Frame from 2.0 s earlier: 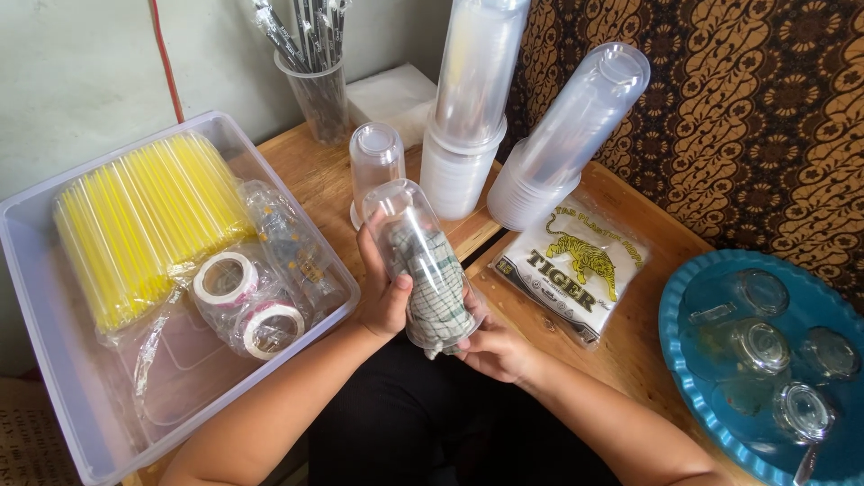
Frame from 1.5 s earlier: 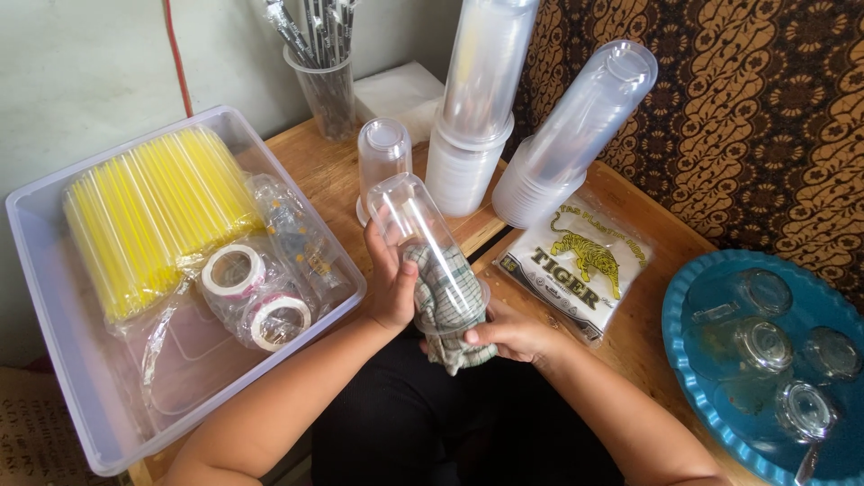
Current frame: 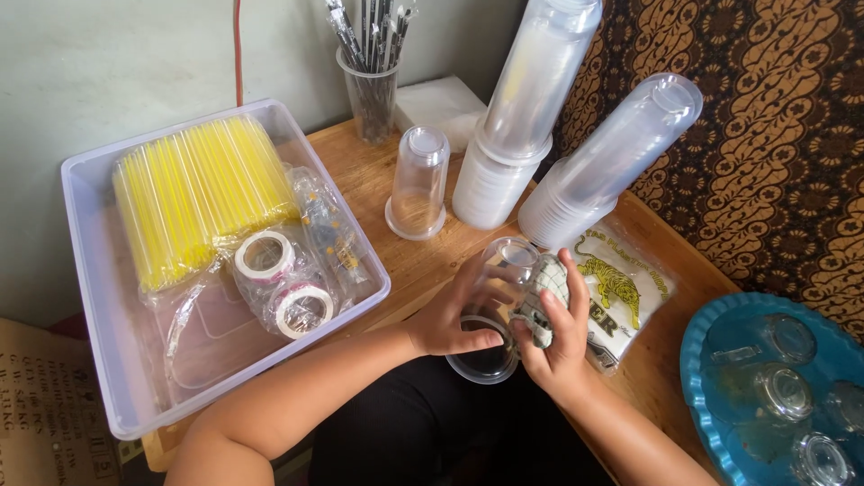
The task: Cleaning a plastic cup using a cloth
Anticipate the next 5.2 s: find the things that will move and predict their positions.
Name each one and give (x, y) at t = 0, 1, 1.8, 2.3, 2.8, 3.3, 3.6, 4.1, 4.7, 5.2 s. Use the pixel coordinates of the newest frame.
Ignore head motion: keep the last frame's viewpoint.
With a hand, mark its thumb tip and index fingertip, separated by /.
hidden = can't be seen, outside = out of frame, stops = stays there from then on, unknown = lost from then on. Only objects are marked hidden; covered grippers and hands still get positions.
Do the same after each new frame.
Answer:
clear plastic cup: (495, 309) (497, 324) (497, 328) (493, 319) (489, 307) (499, 330) (488, 302) (492, 321) (502, 331) (483, 287)
checked cloth: (543, 300) (538, 312) (554, 300) (529, 310) (517, 307) (554, 294) (519, 302) (561, 298) (566, 327) (519, 330)
left hand: (505, 349)/(499, 242) (498, 327)/(507, 262) (499, 332)/(507, 261) (497, 320)/(500, 257) (500, 296)/(490, 237) (510, 334)/(510, 264) (496, 298)/(491, 244) (504, 347)/(512, 269) (503, 366)/(527, 292) (495, 318)/(473, 232)
right hand: (513, 322)/(540, 291) (528, 331)/(544, 298) (555, 308)/(574, 266) (519, 329)/(541, 287) (503, 323)/(524, 285) (561, 295)/(576, 262) (506, 317)/(527, 281) (558, 285)/(553, 256) (541, 284)/(525, 284) (515, 309)/(523, 266)

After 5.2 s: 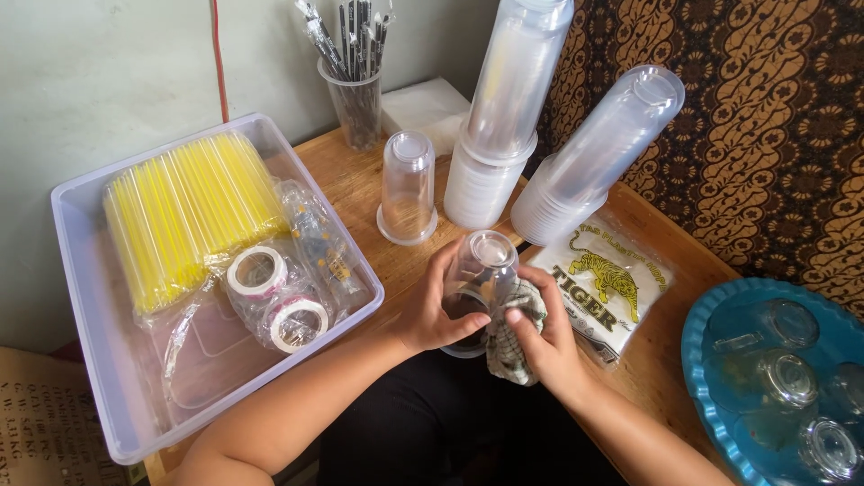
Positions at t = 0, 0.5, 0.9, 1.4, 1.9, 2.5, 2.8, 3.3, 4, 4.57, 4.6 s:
clear plastic cup: (477, 290) (473, 292) (482, 313) (483, 351) (478, 327) (465, 363) (463, 355) (468, 300) (469, 304) (476, 299) (478, 297)
checked cloth: (514, 332) (533, 312) (577, 280) (551, 302) (541, 297) (547, 335) (554, 319) (498, 331) (510, 332) (518, 327) (520, 325)
left hand: (490, 321)/(464, 236) (476, 288)/(473, 238) (492, 307)/(499, 264) (499, 368)/(516, 311) (497, 352)/(506, 274) (472, 364)/(518, 344) (460, 339)/(521, 341) (466, 277)/(484, 261) (472, 281)/(488, 251) (470, 268)/(467, 246) (470, 267)/(467, 246)
right hand: (509, 311)/(516, 267) (503, 307)/(526, 246) (582, 280)/(616, 247) (525, 339)/(549, 280) (517, 324)/(513, 277) (526, 329)/(512, 300) (539, 333)/(533, 285) (490, 375)/(476, 339) (510, 277)/(497, 265) (507, 288)/(509, 271) (509, 285)/(511, 267)

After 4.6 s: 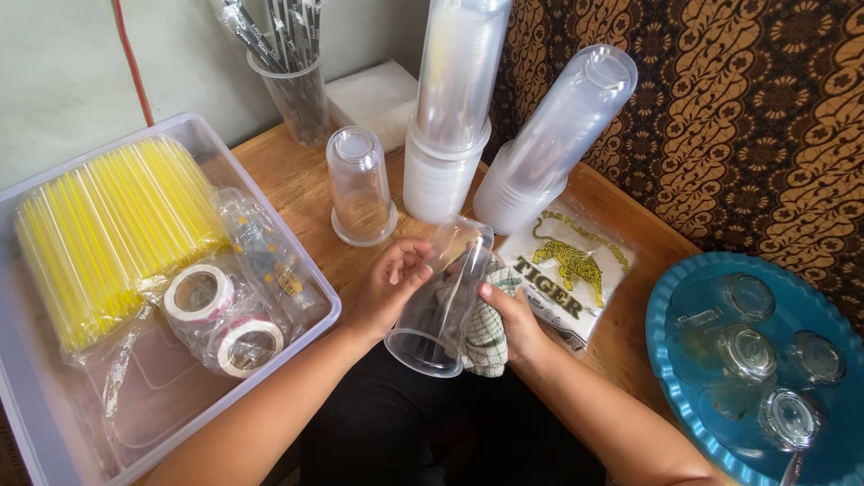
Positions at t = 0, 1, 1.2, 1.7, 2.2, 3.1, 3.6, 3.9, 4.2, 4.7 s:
clear plastic cup: (443, 297) (450, 316) (450, 319) (450, 315) (449, 305) (452, 320) (450, 303) (450, 316) (446, 317) (447, 295)
checked cloth: (489, 320) (508, 297) (503, 306) (496, 307) (493, 316) (506, 297) (502, 294) (515, 282) (497, 294) (485, 296)
left hand: (431, 266)/(428, 243) (461, 322)/(470, 281) (456, 322)/(467, 282) (462, 322)/(472, 277) (446, 315)/(456, 264) (459, 333)/(467, 272) (448, 300)/(444, 242) (446, 302)/(467, 259) (460, 311)/(473, 258) (449, 298)/(440, 243)
right hand: (473, 281)/(476, 258) (533, 270)/(515, 259) (529, 270)/(507, 259) (507, 294)/(512, 270) (491, 305)/(496, 281) (535, 272)/(524, 254) (515, 280)/(538, 264) (531, 268)/(552, 252) (513, 282)/(522, 268) (471, 316)/(487, 294)

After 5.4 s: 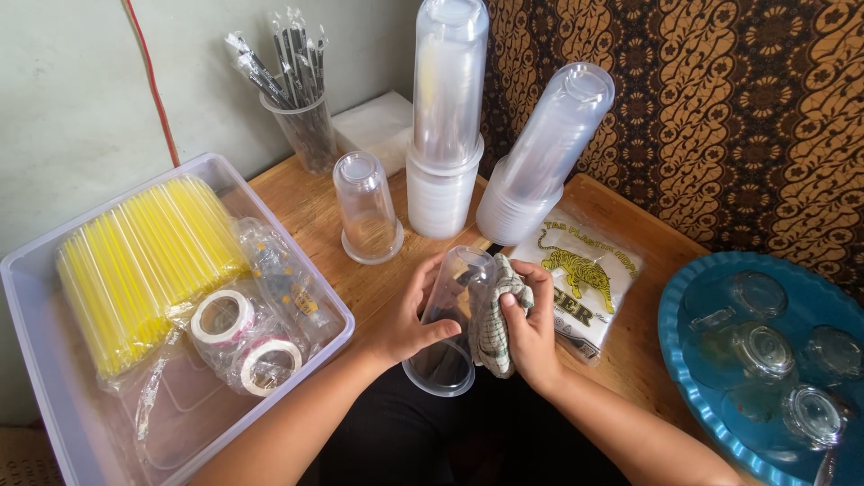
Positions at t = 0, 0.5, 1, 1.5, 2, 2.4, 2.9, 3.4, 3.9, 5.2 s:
clear plastic cup: (452, 320) (459, 327) (452, 316) (442, 317) (453, 339) (451, 318) (431, 282) (414, 273) (419, 275) (451, 305)
checked cloth: (499, 316) (512, 301) (500, 315) (480, 329) (487, 346) (492, 337) (497, 305) (535, 274) (525, 280) (497, 323)
shorter leaning stack of plastic cups: (543, 157) (543, 157) (543, 157) (543, 157) (543, 157) (543, 157) (543, 157) (528, 157) (513, 155) (503, 151)
left hand: (465, 331)/(446, 251) (472, 358)/(465, 275) (466, 334)/(440, 257) (463, 324)/(447, 262) (453, 385)/(453, 305) (443, 352)/(434, 266) (458, 320)/(407, 252) (451, 306)/(397, 249) (449, 309)/(404, 253) (467, 351)/(466, 270)
right hand: (506, 295)/(518, 269) (518, 289)/(536, 276) (489, 337)/(513, 305) (480, 311)/(488, 282) (447, 284)/(449, 289) (466, 287)/(455, 293) (488, 297)/(515, 257) (523, 227)/(535, 211) (517, 246)/(528, 210) (485, 303)/(480, 269)

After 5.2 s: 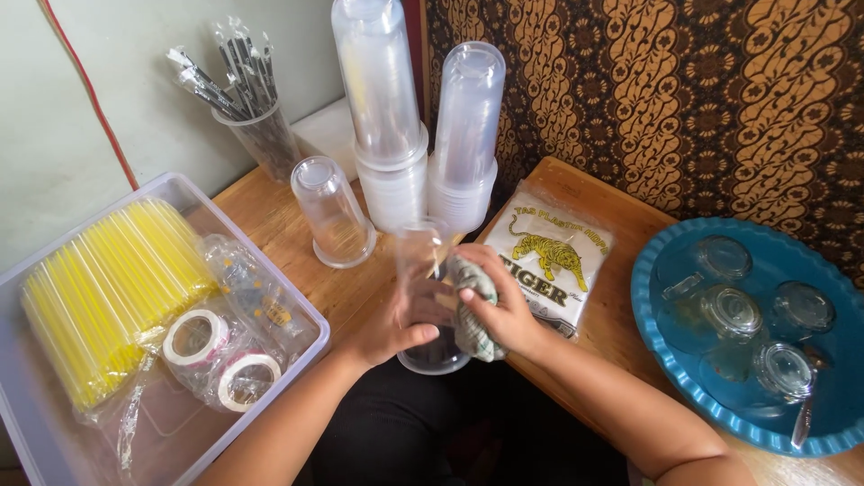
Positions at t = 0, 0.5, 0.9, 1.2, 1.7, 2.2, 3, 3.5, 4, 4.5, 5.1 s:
clear plastic cup: (428, 296) (429, 290) (441, 319) (428, 301) (440, 323) (436, 304) (434, 307) (436, 319) (426, 297) (435, 341) (444, 364)
checked cloth: (474, 308) (446, 334) (488, 278) (427, 359) (483, 288) (438, 352) (445, 351) (479, 320) (463, 316) (491, 298) (500, 322)
left hand: (446, 339)/(440, 260) (421, 290)/(422, 251) (441, 313)/(452, 274) (414, 303)/(432, 267) (440, 318)/(448, 280) (425, 312)/(429, 263) (422, 317)/(430, 265) (433, 324)/(431, 259) (417, 302)/(424, 256) (447, 367)/(452, 302) (453, 390)/(462, 333)
right hand: (460, 290)/(453, 257) (433, 377)/(437, 317) (466, 297)/(487, 259) (426, 400)/(417, 358) (463, 298)/(483, 268) (446, 390)/(424, 351) (449, 395)/(429, 357) (484, 281)/(474, 271) (438, 338)/(459, 300) (478, 304)/(477, 267) (458, 298)/(451, 292)

